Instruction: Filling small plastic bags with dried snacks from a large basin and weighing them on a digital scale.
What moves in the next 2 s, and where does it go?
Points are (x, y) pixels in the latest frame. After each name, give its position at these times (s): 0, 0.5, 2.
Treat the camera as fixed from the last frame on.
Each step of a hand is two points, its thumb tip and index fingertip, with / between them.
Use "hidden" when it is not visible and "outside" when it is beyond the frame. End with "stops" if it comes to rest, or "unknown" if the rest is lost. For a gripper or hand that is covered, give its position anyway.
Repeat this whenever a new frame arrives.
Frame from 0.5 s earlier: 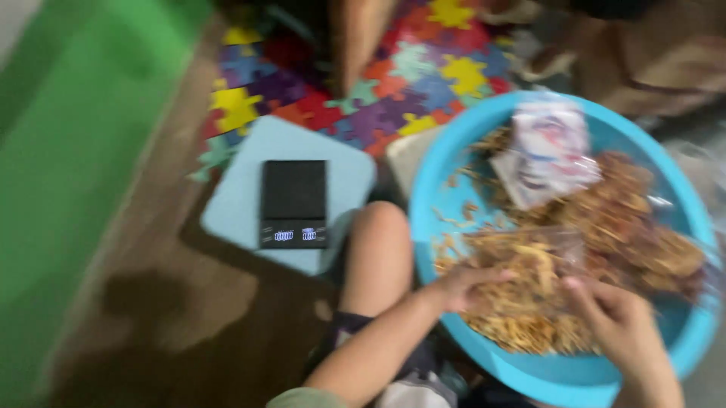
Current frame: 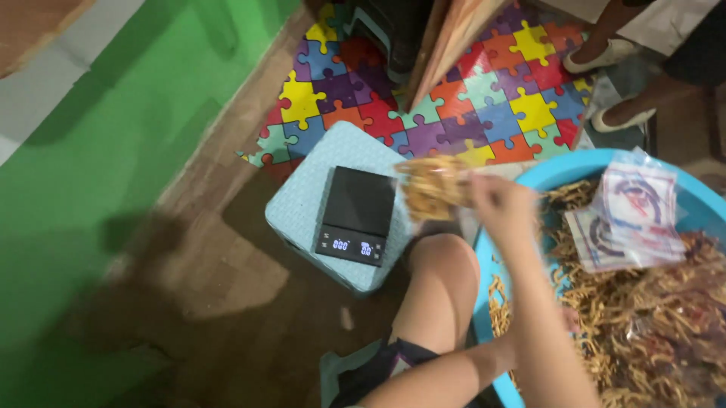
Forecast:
small clear plastic bag of dried snacks: (433, 187) (355, 200) (549, 238)
left hand: (522, 270)/(557, 288) (495, 240)/(525, 249) (499, 235)/(561, 243)
right hand: (473, 178)/(473, 196) (389, 186)/(399, 196) (612, 246)/(595, 262)

